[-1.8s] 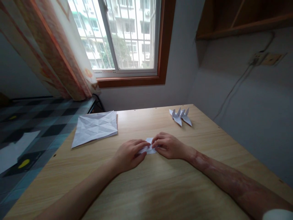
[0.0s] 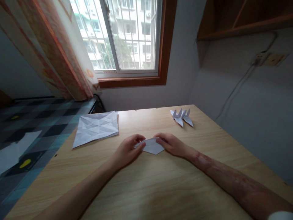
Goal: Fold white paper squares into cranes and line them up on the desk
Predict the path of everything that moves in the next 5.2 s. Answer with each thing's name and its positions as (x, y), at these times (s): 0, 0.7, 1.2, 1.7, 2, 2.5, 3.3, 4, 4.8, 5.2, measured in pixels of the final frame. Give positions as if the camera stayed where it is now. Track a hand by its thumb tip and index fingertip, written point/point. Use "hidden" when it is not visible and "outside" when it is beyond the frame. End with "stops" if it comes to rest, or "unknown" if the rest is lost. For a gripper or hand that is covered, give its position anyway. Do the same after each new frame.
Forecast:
left hand: (145, 144)/(145, 142) (144, 147)/(149, 147) (147, 148)/(148, 149) (146, 151)/(152, 150) (148, 152)/(152, 150) (147, 149)/(150, 150) (147, 149)/(148, 149) (144, 146)/(144, 148) (147, 150)/(146, 147) (147, 149)/(149, 147)
right hand: (157, 141)/(153, 141) (159, 142)/(156, 144) (155, 148)/(155, 147) (157, 145)/(155, 147) (157, 145)/(152, 135) (156, 149)/(151, 146) (155, 151)/(153, 141) (155, 156)/(150, 149) (159, 148)/(151, 145) (154, 148)/(149, 145)

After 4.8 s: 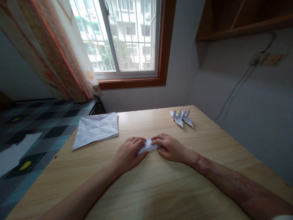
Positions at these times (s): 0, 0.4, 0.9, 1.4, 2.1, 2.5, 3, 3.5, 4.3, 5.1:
left hand: (147, 151)/(146, 149) (147, 150)/(149, 148) (146, 149)/(150, 145) (145, 149)/(147, 143) (149, 155)/(152, 151) (147, 152)/(151, 151) (148, 156)/(152, 151) (148, 152)/(151, 153) (147, 150)/(149, 153) (147, 151)/(148, 148)
right hand: (159, 149)/(151, 147) (154, 149)/(149, 146) (154, 146)/(151, 145) (158, 140)/(154, 140) (156, 152)/(153, 150) (155, 150)/(151, 149) (156, 152)/(154, 153) (155, 152)/(153, 153) (156, 146)/(151, 147) (155, 147)/(152, 145)

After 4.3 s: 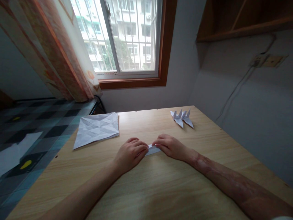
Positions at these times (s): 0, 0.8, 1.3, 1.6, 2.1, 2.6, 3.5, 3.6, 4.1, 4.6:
folded white origami paper: (152, 149) (152, 148) (152, 148) (152, 138) (150, 143) (151, 145) (152, 146) (151, 144) (147, 138) (143, 138)
left hand: (148, 150)/(149, 152) (147, 151)/(149, 147) (148, 152)/(149, 149) (143, 144)/(143, 134) (149, 143)/(145, 143) (150, 146)/(148, 147) (152, 148)/(152, 149) (151, 146)/(150, 147) (152, 148)/(152, 143) (149, 144)/(149, 144)
right hand: (156, 145)/(152, 147) (155, 147)/(153, 145) (157, 147)/(157, 148) (157, 138)/(158, 141) (151, 146)/(152, 144) (151, 147)/(147, 146) (153, 144)/(155, 132) (152, 146)/(154, 134) (151, 148)/(154, 138) (149, 154)/(149, 149)

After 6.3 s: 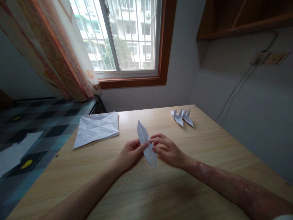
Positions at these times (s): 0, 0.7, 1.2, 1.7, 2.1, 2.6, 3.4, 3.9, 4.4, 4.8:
folded white origami paper: (147, 145) (149, 146) (150, 145) (150, 147) (150, 151) (151, 148) (152, 145) (152, 144) stops
left hand: (149, 144)/(152, 145) (152, 148)/(153, 146) (150, 145)/(149, 144) (150, 146)/(151, 145) (150, 147)/(148, 139) (149, 144)/(148, 147) (149, 143)/(149, 146) (149, 144)/(150, 144) stops
right hand: (153, 149)/(148, 142) (151, 149)/(152, 143) (153, 146)/(151, 146) (154, 147)/(150, 147) (151, 151)/(147, 141) (152, 147)/(152, 148) (152, 145)/(154, 150) (154, 144)/(150, 139) (153, 147)/(148, 145) (154, 146)/(148, 144)

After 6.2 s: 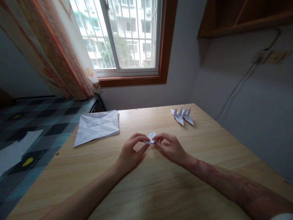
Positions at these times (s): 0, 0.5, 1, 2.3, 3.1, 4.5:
left hand: (149, 144)/(151, 142) (147, 143)/(146, 135) (145, 142)/(146, 135) (147, 143)/(149, 138) (148, 143)/(150, 144) (149, 143)/(150, 143)
right hand: (154, 142)/(152, 140) (155, 141)/(152, 138) (153, 142)/(151, 138) (153, 143)/(153, 143) (154, 142)/(157, 137) (153, 143)/(154, 139)

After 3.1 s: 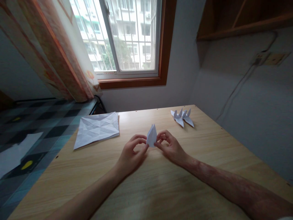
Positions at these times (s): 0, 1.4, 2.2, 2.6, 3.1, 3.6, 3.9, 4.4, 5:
folded white origami paper: (152, 136) (153, 140) (151, 139) (151, 140) (150, 142) (151, 144) stops
left hand: (148, 145)/(150, 146) (149, 145)/(150, 145) (152, 151)/(151, 147) (150, 147)/(148, 144) (151, 147)/(152, 149) (150, 144)/(147, 152) (151, 144)/(147, 152) (151, 145)/(147, 153) (152, 146)/(148, 153)
right hand: (154, 143)/(158, 139) (153, 145)/(154, 140) (153, 146)/(154, 145) (154, 145)/(156, 141) (155, 145)/(156, 137) (158, 140)/(158, 134) (158, 139)/(160, 136) (157, 142)/(159, 142) (157, 140)/(158, 141)

